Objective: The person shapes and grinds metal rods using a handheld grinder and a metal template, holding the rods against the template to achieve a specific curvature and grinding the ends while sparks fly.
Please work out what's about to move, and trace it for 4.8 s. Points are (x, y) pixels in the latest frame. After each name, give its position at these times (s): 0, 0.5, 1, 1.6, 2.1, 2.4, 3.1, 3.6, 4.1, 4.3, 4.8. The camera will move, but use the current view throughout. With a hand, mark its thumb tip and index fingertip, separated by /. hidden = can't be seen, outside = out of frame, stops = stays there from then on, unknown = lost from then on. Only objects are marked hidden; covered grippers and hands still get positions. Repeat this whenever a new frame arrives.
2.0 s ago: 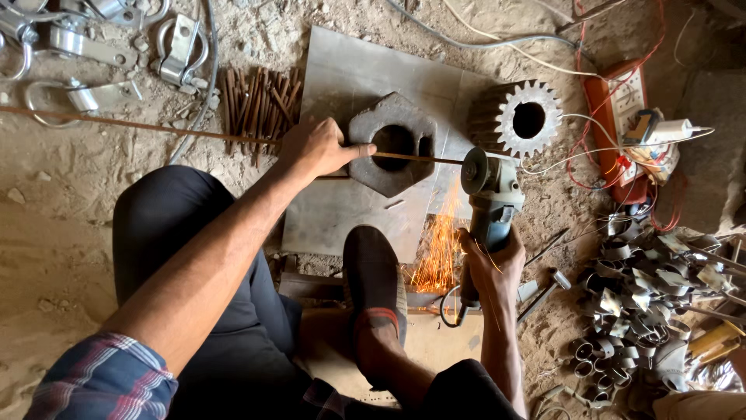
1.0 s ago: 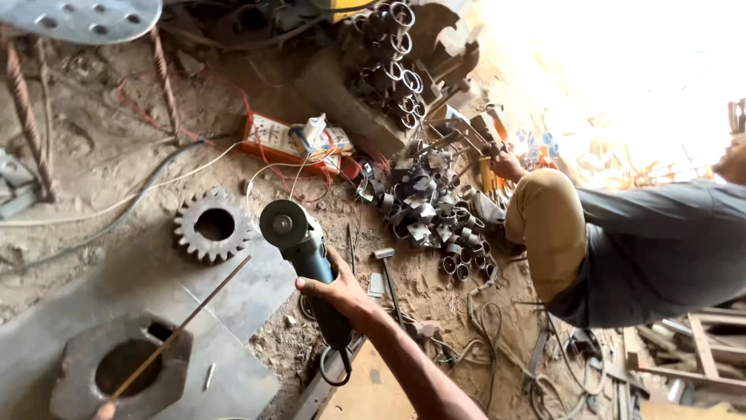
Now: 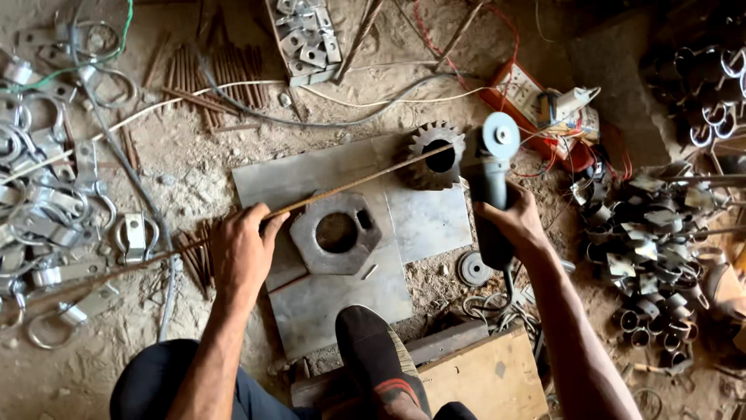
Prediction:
angle grinder: (492, 187) (460, 184) (444, 183) (437, 188) (448, 181) stops
long rusty rebar rod: (239, 230) (238, 233) (220, 239) (201, 245) (198, 275) (256, 260) (246, 264) (242, 247) (280, 238) (271, 239) (269, 239)
T-shaped pipe bending tool: (552, 292) (552, 292) (552, 292) (552, 292) (552, 292) (552, 292) (556, 284) (576, 286) (539, 207) (525, 204) (528, 212)
left hand: (286, 212)/(269, 220) (297, 224)/(268, 227) (288, 222)/(270, 219) (295, 223)/(276, 220) (302, 251)/(287, 240) (291, 257)/(275, 247) (303, 255)/(290, 250) (292, 234)/(277, 232) (286, 243)/(267, 241) stops
right hand: (478, 209)/(489, 186) (452, 204)/(480, 165) (438, 205)/(477, 160) (441, 207)/(462, 189) (487, 263)/(491, 254) (450, 282)/(448, 274) (548, 300)/(559, 300) (580, 298)/(582, 305) (543, 249)/(531, 266) (528, 245)/(515, 257) (526, 253)/(511, 265)

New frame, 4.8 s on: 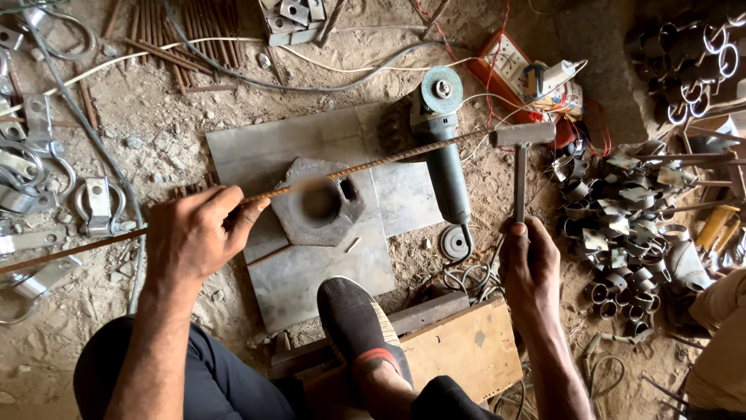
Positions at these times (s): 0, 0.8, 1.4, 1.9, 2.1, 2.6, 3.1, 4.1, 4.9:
long rusty rebar rod: (245, 201) (230, 205) (246, 209) (246, 216) (263, 210) (273, 210) (315, 230) (285, 224) (287, 232)
T-shaped pipe bending tool: (521, 181) (449, 193) (457, 188) (488, 209) (483, 180) (492, 178) (534, 194) (495, 194) (510, 190)
left hand: (264, 205)/(242, 201) (275, 205)/(239, 212) (286, 208)/(244, 218) (274, 206)/(263, 195) (277, 206)/(265, 195) (282, 208)/(275, 195) (295, 249)/(292, 230) (304, 226)/(283, 229) (316, 226)/(298, 225)
right hand: (516, 224)/(500, 235) (463, 231)/(452, 258) (476, 221)/(461, 245) (494, 236)/(471, 249) (501, 228)/(478, 241) (509, 228)/(482, 235) (543, 220)/(512, 226) (515, 232)/(510, 272) (532, 248)/(540, 209)

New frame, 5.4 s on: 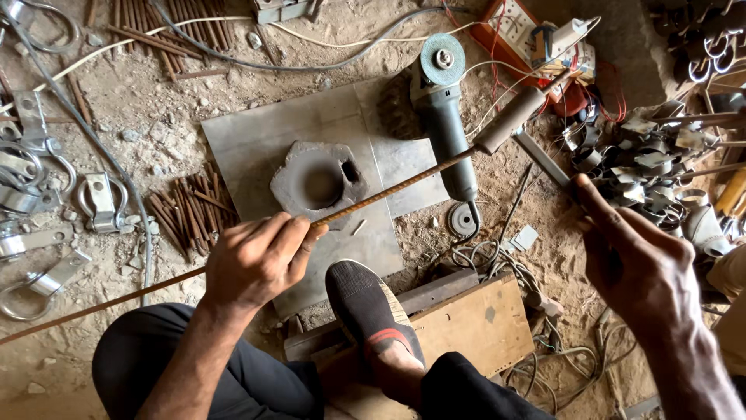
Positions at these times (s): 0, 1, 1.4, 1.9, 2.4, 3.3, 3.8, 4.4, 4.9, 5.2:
long rusty rebar rod: (286, 236) (274, 258) (262, 265) (247, 258) (180, 291) (177, 255) (220, 231) (190, 244) (183, 239) (183, 239)
T-shaped pipe bending tool: (543, 161) (544, 153) (506, 128) (514, 170) (423, 184) (315, 173) (551, 204) (505, 218) (507, 239) (507, 239)
short rusty rebar piece: hidden (488, 147) (447, 155) (474, 123) (384, 152) hidden hidden hidden hidden hidden
left hand: (321, 229)/(302, 226) (323, 238)/(305, 227) (326, 240)/(306, 233) (323, 237)/(307, 230) (347, 271)/(336, 262) (331, 220)/(336, 226) (299, 202)/(307, 193) (310, 211)/(300, 202) (291, 241)/(293, 244) (324, 236)/(325, 239)
right hand: (588, 226)/(579, 184) (624, 159)/(594, 142) (599, 110)/(579, 96) (548, 198)/(551, 190) (470, 212)/(471, 191) (368, 209)/(369, 186) (556, 249)/(556, 241) (513, 240)/(515, 231) (540, 229)/(537, 229) (438, 259)/(433, 249)

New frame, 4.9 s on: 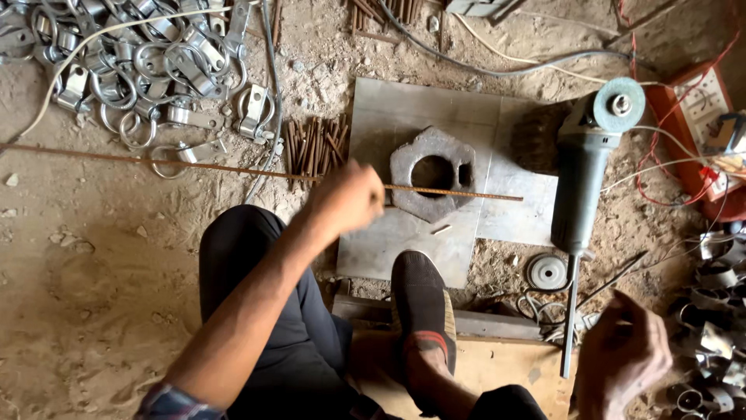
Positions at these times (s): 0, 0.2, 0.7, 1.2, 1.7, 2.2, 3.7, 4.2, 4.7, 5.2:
long rusty rebar rod: (262, 173) (262, 173) (262, 173) (262, 173) (262, 173) (262, 173) (282, 175) stops
short rusty rebar piece: hidden (418, 211) (414, 212) (409, 214) (428, 175) (490, 175) (489, 184) (491, 182) stops
small white chalk stick: (441, 230) (441, 230) (441, 230) (441, 230) (441, 230) (441, 230) (469, 215) (460, 211) (462, 211) (496, 214)
left hand: (372, 205)/(371, 208) (393, 217)/(392, 221) (438, 242)/(435, 235) (409, 201)/(415, 187) (420, 181)/(419, 171) (476, 180)/(477, 169) (482, 190)/(492, 178) (483, 190)/(492, 178) (484, 189)/(493, 177) (481, 182)/(490, 172)
right hand: (615, 301)/(611, 301) (500, 279)/(499, 269) unknown

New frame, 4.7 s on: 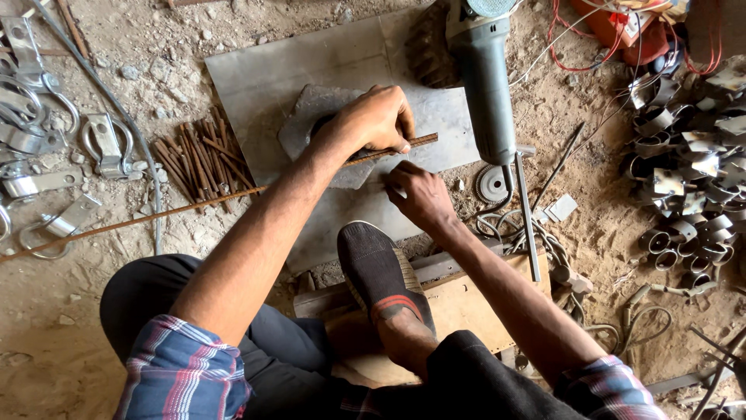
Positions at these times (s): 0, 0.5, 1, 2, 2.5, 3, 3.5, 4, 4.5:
long rusty rebar rod: (221, 199) (219, 196) (226, 198) (235, 193) (242, 193) (249, 192) stops
short rusty rebar piece: (408, 141) (406, 136) (401, 129) (398, 139) (403, 142) (409, 143) (418, 141) (425, 141) (427, 141)
small white chalk stick: (388, 184) (413, 181) (408, 183) (357, 187) (342, 190) (337, 193) hidden hidden hidden
left hand: (402, 152)/(407, 135) (399, 144)/(403, 131) (398, 137)/(404, 122) (393, 147)/(401, 130) (400, 148)/(402, 130) (403, 151)/(400, 130) (407, 149)/(397, 126) (408, 145)/(399, 124) (409, 142)/(401, 124)
right hand: (389, 191)/(389, 182) (419, 186)/(424, 174) (418, 185)/(421, 172) (389, 177)/(384, 163) (377, 181)/(372, 169) (374, 186)/(369, 176) (375, 176)/(369, 165) (368, 175)/(362, 163) (370, 171)/(365, 161)

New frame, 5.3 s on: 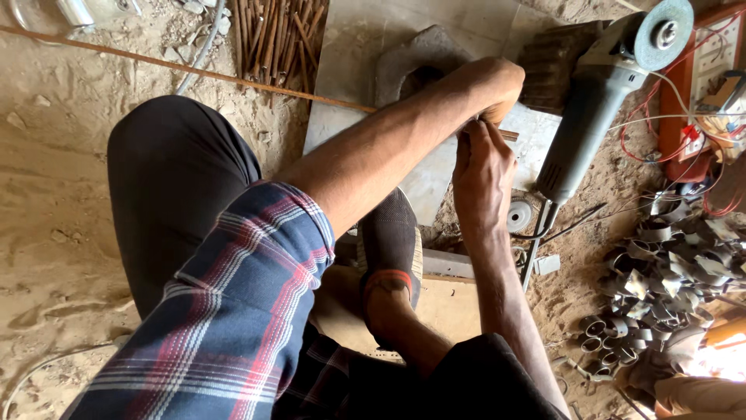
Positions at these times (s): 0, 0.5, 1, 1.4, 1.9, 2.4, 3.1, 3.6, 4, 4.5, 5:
long rusty rebar rod: (259, 85) (259, 87) (259, 87) (259, 86) (258, 87) (262, 89) (273, 110) (272, 113) (267, 112) stops
short rusty rebar piece: (505, 133) (504, 135) (505, 135) (505, 133) (503, 132) (517, 77) (405, 120) stops
small white chalk stick: hidden hidden hidden hidden hidden hidden (446, 145) (448, 147) (448, 146) (448, 146) (460, 153)
left hand: (487, 120)/(486, 105) (488, 117)/(487, 106) (490, 114)/(489, 106) (490, 112)/(488, 106) (490, 109)/(489, 108) (489, 79)/(489, 81) (394, 85)/(393, 82) (386, 101)/(388, 96) stops
right hand: (463, 130)/(464, 121) (464, 131)/(464, 124) (463, 129)/(463, 118) (458, 133)/(459, 123) (459, 132)/(456, 120) (462, 140)/(459, 132) (456, 141)/(452, 127) (457, 143)/(454, 131) (457, 142)/(455, 132) (456, 143)/(454, 131) (464, 158)/(466, 155)

